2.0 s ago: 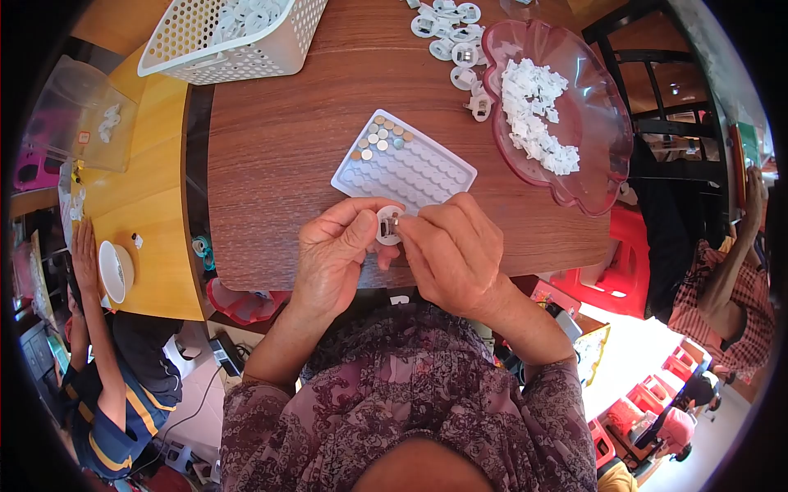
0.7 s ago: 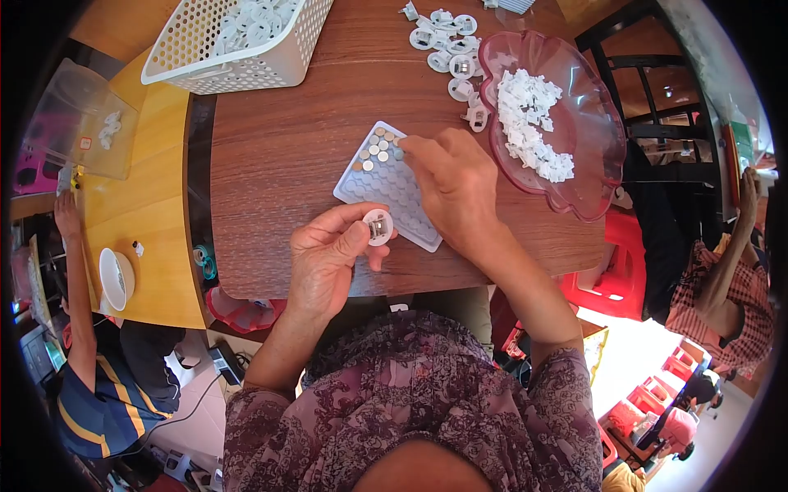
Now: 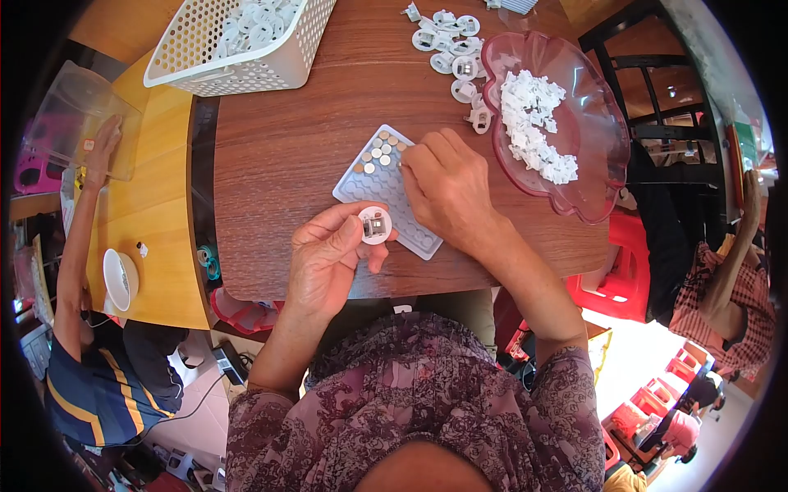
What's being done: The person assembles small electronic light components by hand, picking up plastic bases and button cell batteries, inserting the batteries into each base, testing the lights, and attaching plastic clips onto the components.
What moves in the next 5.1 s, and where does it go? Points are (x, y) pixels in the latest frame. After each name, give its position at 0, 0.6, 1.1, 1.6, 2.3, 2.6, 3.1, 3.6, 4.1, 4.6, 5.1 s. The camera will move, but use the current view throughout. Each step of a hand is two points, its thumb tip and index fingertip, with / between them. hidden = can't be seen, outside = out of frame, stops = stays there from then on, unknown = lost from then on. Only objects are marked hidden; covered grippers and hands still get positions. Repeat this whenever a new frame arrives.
round white plastic light base: (374, 225) (392, 233) (400, 240) (404, 243) (405, 233) (401, 226) (399, 219) (400, 222) (403, 222) (408, 223) (418, 221)
silver button cell battery: (401, 164) (396, 232) (402, 240) (405, 245) (406, 233) (403, 227) (402, 221) (402, 224) (405, 224) (412, 226) (419, 224)
left hand: (351, 217)/(379, 207) (375, 227)/(393, 215) (387, 238)/(403, 222) (394, 249)/(405, 225) (389, 233)/(408, 216) (385, 221)/(408, 207) (376, 213)/(407, 203) (387, 223)/(398, 198) (389, 221)/(397, 200) (394, 220)/(404, 199) (403, 217)/(413, 196)
right hand: (414, 167)/(414, 164) (416, 244)/(411, 231) (427, 263)/(421, 239) (412, 247)/(422, 241) (414, 231)/(421, 234) (413, 221)/(424, 221) (410, 216)/(427, 227) (414, 224)/(418, 228) (418, 227)/(426, 235) (425, 230)/(428, 235) (434, 226)/(436, 235)

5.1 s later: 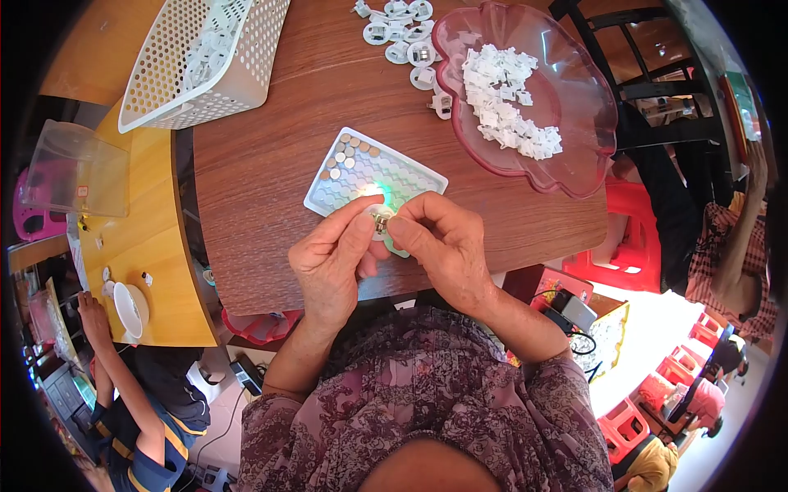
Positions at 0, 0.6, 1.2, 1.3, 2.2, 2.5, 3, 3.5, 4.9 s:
round white plastic light base: (380, 221) (398, 230) (393, 232) (395, 231) (398, 237) (396, 235) (390, 235) (385, 228) (388, 228)
small white plastic clip: hidden hidden hidden (508, 109) (420, 212) (401, 229) (402, 223) (400, 211) (391, 227)
silver button cell battery: (382, 224) (401, 234) (395, 235) (397, 234) hidden hidden hidden hidden hidden
left hand: (365, 219)/(373, 197) (373, 215)/(398, 204) (378, 220)/(399, 210) (378, 220)/(401, 211) (384, 221)/(405, 208) (385, 218)/(394, 211) (375, 218)/(396, 209) (373, 218)/(385, 202) (367, 225)/(385, 206)
right hand: (396, 224)/(402, 233) (421, 240)/(421, 246) (516, 116)/(513, 106) (514, 115)/(512, 107) (447, 225)/(439, 199) (418, 245)/(410, 220) (417, 227)/(414, 212) (408, 217)/(409, 198) (401, 235)/(408, 224)

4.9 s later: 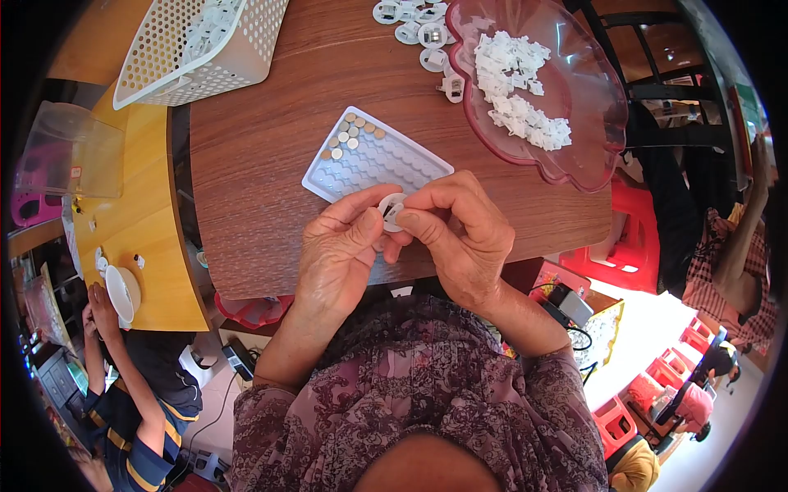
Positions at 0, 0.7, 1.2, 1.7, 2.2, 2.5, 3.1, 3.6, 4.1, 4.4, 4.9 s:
round white plastic light base: (393, 212) (394, 212) (395, 213) (385, 224) (178, 74) hidden hidden hidden hidden hidden hidden
small white plastic clip: (396, 210) (396, 211) (396, 209) (386, 223) hidden hidden hidden hidden hidden hidden hidden
pink scalloped bowl of white clips: (538, 89) (538, 89) (538, 89) (538, 89) (538, 89) (543, 81) (559, 80) (565, 78) (554, 78) stops
bunch of white plastic light bases: (420, 23) (420, 23) (420, 23) (420, 23) (420, 23) (420, 23) (420, 23) (420, 23) (415, 43) (397, 48) (395, 52)
left hand: (371, 207)/(390, 189) (373, 210)/(392, 191) (379, 215)/(391, 193) (379, 226)/(386, 208) (171, 64)/(177, 46) (166, 6)/outside outside outside (450, 68)/(449, 46) (429, 75)/(445, 47) (422, 26)/(423, 12)
right hand: (407, 219)/(414, 207) (404, 216)/(410, 202) (399, 217)/(414, 198) (396, 226)/(407, 220) (499, 155)/(526, 116) (523, 166)/(530, 151) (556, 171)/(569, 149) (560, 166)/(576, 148) (539, 165)/(552, 147) (538, 166)/(553, 148) (530, 168)/(544, 152)

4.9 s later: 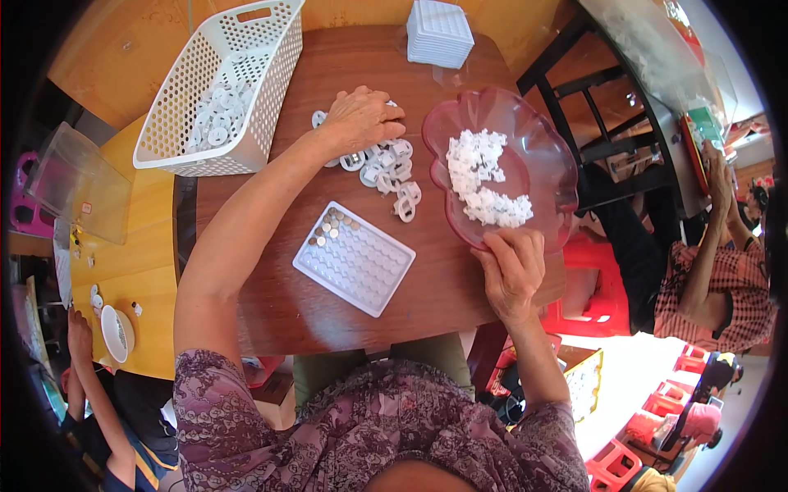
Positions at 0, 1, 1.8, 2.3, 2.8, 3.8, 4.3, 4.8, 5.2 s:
round white plastic light base: (404, 209) (376, 230) (348, 287) (342, 320) (304, 296) (299, 290) (301, 290) (316, 285) (334, 289)
silver button cell battery: hidden hidden hidden hidden hidden hidden (315, 234) (334, 278) (344, 289)
left hand: (398, 129)/(399, 114) (322, 261)/(329, 244) (335, 294)/(349, 260) (327, 304)/(348, 293) (284, 283)/(312, 272) (281, 279)/(310, 271) (283, 278)/(311, 270) (299, 280)/(324, 267) (322, 287)/(341, 270)
right hand: (483, 249)/(493, 236) (391, 258)/(390, 234) (363, 301)/(375, 284) (360, 312)/(348, 298) (339, 246)/(326, 238) (321, 253)/(316, 242) (328, 254)/(322, 246) (341, 283)/(345, 278) (358, 290)/(356, 284)

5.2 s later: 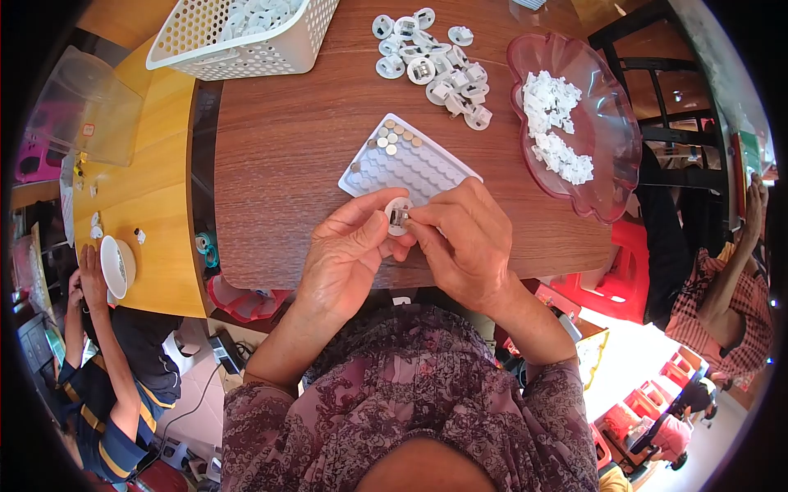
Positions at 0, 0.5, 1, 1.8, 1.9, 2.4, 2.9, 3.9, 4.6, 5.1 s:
round white plastic light base: (398, 215) (405, 230) (376, 224) (347, 214) (349, 214) (379, 214) (394, 218) (430, 275) (431, 335) (416, 362)
silver button cell battery: (404, 216) (407, 230) (379, 226) (352, 215) (354, 215) (380, 218) (394, 221) (429, 279) (434, 339) (418, 365)
silver button cell battery: hidden hidden hidden hidden hidden (388, 209) (397, 217) (431, 271) (435, 333) (419, 361)
left hand: (375, 211)/(397, 194) (385, 231)/(406, 207) (346, 217)/(379, 200) (318, 206)/(348, 193) (321, 207)/(350, 193) (354, 212)/(377, 194) (379, 222)/(387, 195) (422, 291)/(432, 254) (422, 346)/(429, 307) (406, 365)/(411, 338)
right hand: (418, 221)/(422, 213) (423, 236)/(429, 227) (411, 190)/(416, 179) (367, 180)/(365, 168) (370, 178)/(369, 170) (406, 214)/(405, 205) (416, 233)/(414, 215) (435, 272)/(451, 274) (448, 334)/(451, 328) (429, 365)/(436, 360)

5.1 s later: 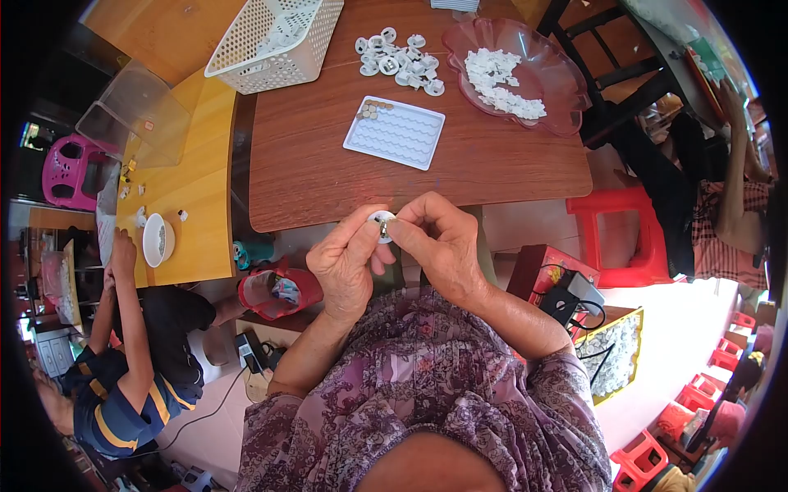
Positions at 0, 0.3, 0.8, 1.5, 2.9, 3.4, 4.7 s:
round white plastic light base: (382, 226) (386, 213) (383, 212) (401, 171) (405, 163) (401, 142) (407, 152)
small white plastic clip: hidden hidden hidden hidden (504, 69) (419, 131) (415, 145)
silver button cell battery: (384, 230) (389, 216) (385, 215) (403, 175) (407, 166) hidden (408, 155)
silver button cell battery: (384, 225) (389, 211) (385, 211) (405, 170) (408, 162) hidden (408, 151)
left hand: (372, 224)/(376, 205) (376, 209)/(383, 193) (374, 204)/(381, 195) (385, 157)/(410, 162) (390, 150)/(413, 158) (411, 135)/(415, 134) (399, 148)/(411, 141)
right hand: (393, 227)/(402, 229) (401, 211)/(406, 213) (398, 207)/(403, 211) (492, 104)/(492, 104) (513, 77)/(512, 73) (428, 126)/(427, 119) (423, 144)/(421, 136)

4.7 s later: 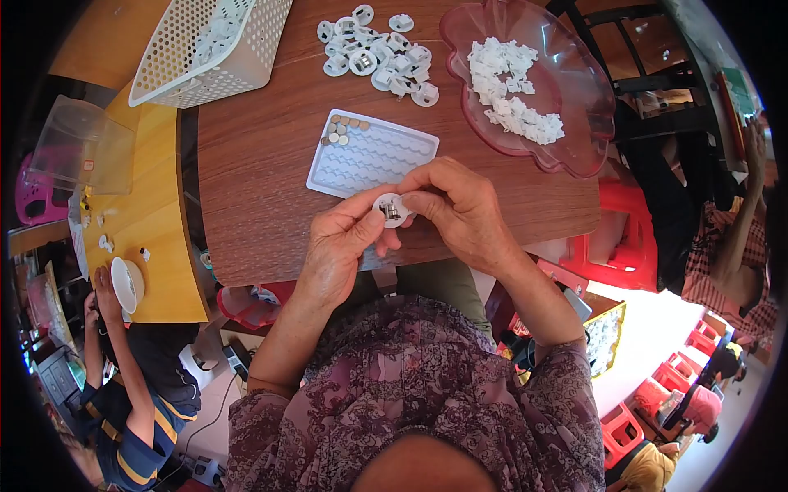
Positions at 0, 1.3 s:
right hand: (412, 200)/(409, 189) (404, 215)/(404, 203)

